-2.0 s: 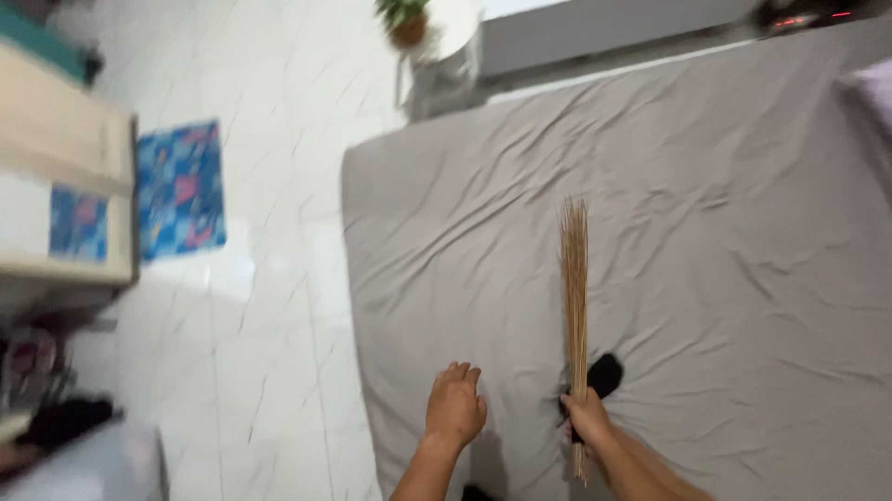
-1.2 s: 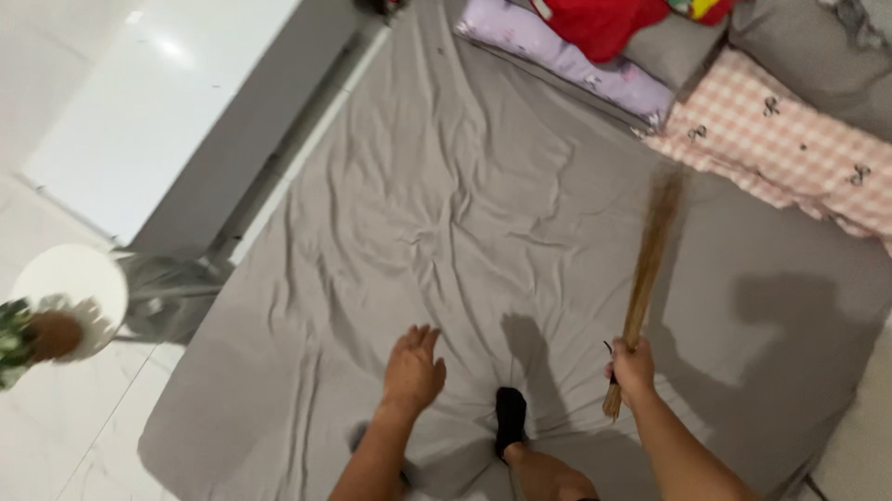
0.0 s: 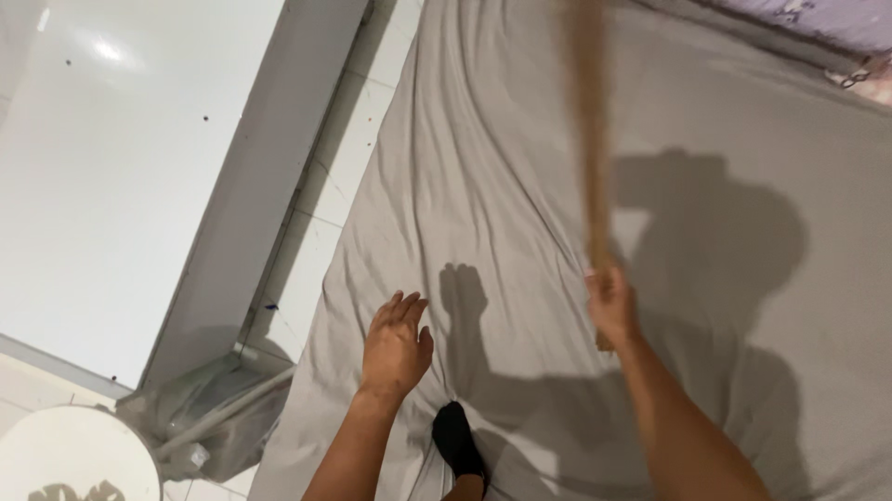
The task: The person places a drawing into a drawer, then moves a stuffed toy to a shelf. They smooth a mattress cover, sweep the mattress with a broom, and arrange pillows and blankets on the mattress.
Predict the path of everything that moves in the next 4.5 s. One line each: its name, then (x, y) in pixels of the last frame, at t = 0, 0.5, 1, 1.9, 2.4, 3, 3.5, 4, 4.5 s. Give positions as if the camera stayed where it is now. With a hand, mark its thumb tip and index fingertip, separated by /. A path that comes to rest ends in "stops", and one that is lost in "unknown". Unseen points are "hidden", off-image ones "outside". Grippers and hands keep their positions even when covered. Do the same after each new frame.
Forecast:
brown stick broom: (595, 167) (389, 211) (636, 134) (877, 389) (429, 321) outside (412, 337) (683, 340) (402, 393)
left hand: (423, 329)/(424, 299) (414, 334)/(412, 304) (412, 334)/(408, 303) (469, 340)/(475, 309) (535, 390)/(542, 360) (527, 404)/(530, 372) (460, 439)/(465, 407) (409, 461)/(419, 430) (435, 483)/(450, 454)
right hand: (587, 271)/(592, 273) (454, 246)/(451, 234) (600, 222)/(604, 217) (769, 425)/(758, 427) (493, 393)/(490, 383) (792, 438)/(781, 443) (468, 426)/(473, 432) (625, 426)/(635, 415) (500, 483)/(498, 451)

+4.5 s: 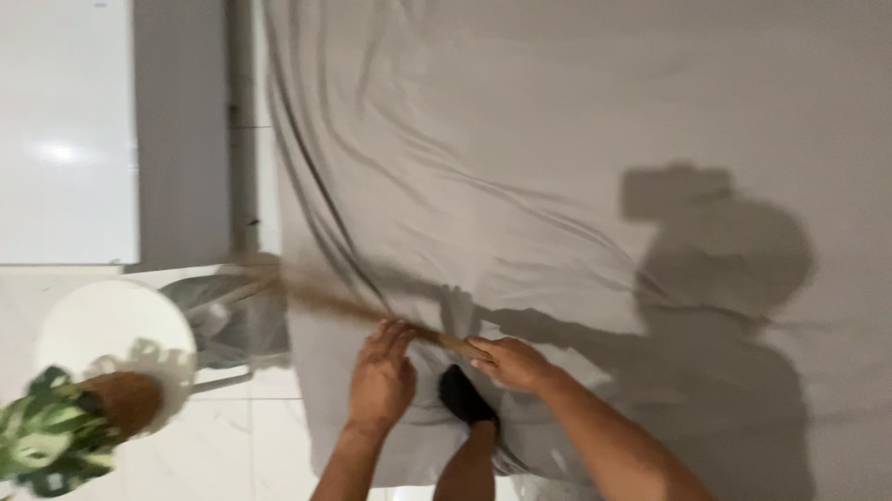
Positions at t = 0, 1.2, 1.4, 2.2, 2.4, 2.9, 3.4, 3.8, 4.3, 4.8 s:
brown stick broom: (365, 313) (416, 430) (549, 473) (572, 443) (621, 319) outside outside (786, 302) (482, 455) (527, 294)
left hand: (403, 362)/(409, 332) (510, 429)/(506, 400) (505, 458)/(499, 428) (550, 457)/(547, 427) (596, 444)/(596, 416) (675, 428)/(677, 398) (641, 431)/(641, 403) (596, 445)/(587, 413) outside outside
right hand: (477, 363)/(471, 340) (546, 473)/(538, 463) (610, 477)/(587, 456) (655, 474)/(635, 446) (710, 423)/(706, 406) (866, 487)/(862, 482) (849, 471)/(829, 467) (770, 418)/(768, 426) outside (575, 381)/(583, 388)

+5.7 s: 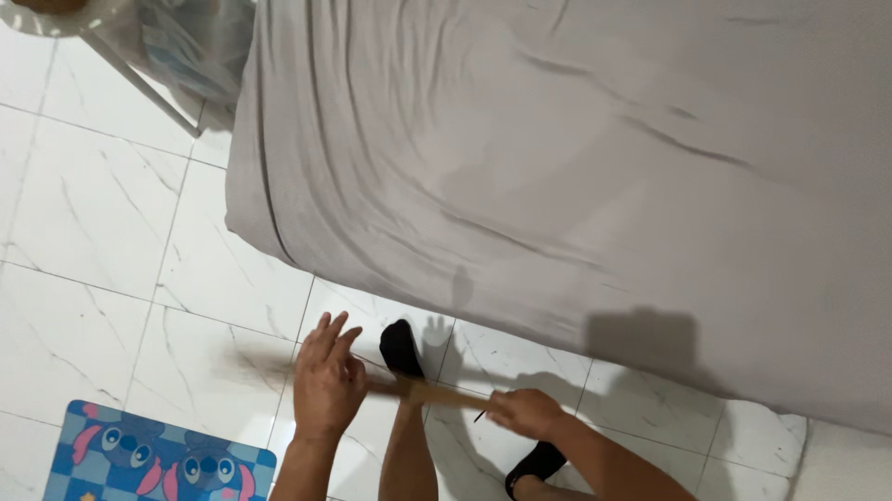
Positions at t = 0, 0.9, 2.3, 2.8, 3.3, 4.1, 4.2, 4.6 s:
brown stick broom: (387, 387) (732, 283) outside stops
gray mattress cover: (585, 146) (585, 146) (585, 146) (585, 146) (585, 146) (558, 157) (561, 159) (593, 146)
left hand: (347, 357)/(357, 330) (527, 346)/(538, 322) (630, 272)/(639, 255) (556, 283)/(560, 262) (506, 313)/(494, 311) (472, 318)/(472, 326) (477, 321)/(471, 327) (609, 297)/(617, 280)
right hand: (488, 417)/(494, 408) (727, 419)/(736, 399) (780, 312)/(782, 297) (676, 352)/(675, 338) (641, 338)/(636, 345) (597, 343)/(591, 351) (597, 342)/(590, 349) (703, 319)/(691, 321)

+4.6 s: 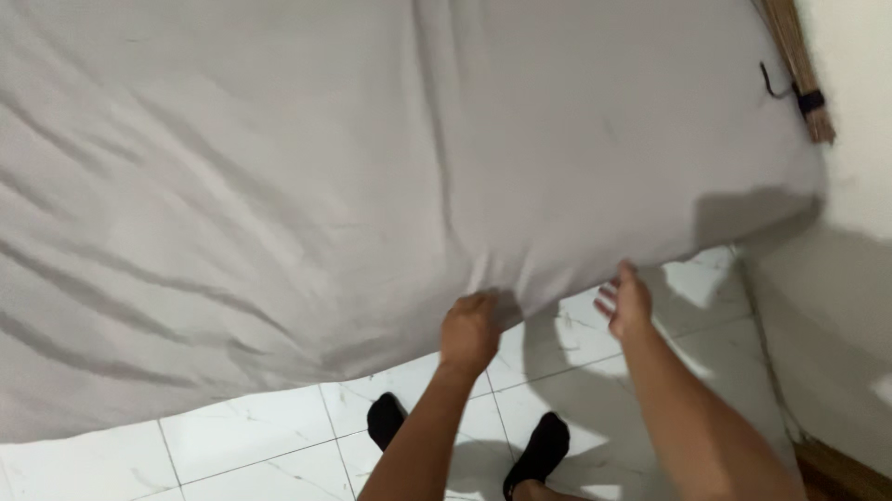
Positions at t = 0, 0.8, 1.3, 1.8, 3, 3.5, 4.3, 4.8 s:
gray mattress cover: (376, 160) (446, 109) (420, 95) (404, 54) (378, 71) (348, 113) stops
left hand: (496, 325)/(494, 298) (538, 285)/(542, 276) (628, 247)/(634, 239) (606, 247)/(612, 246) (609, 250)/(621, 233) (548, 295)/(536, 277) (320, 411)/(311, 401) (191, 441)/(194, 441)
right hand: (625, 265)/(618, 268) (659, 245)/(653, 249) (722, 191)/(718, 206) (695, 218)/(692, 228) (713, 209)/(708, 210) (680, 235)/(682, 218) (479, 299)/(481, 275) (342, 340)/(339, 320)

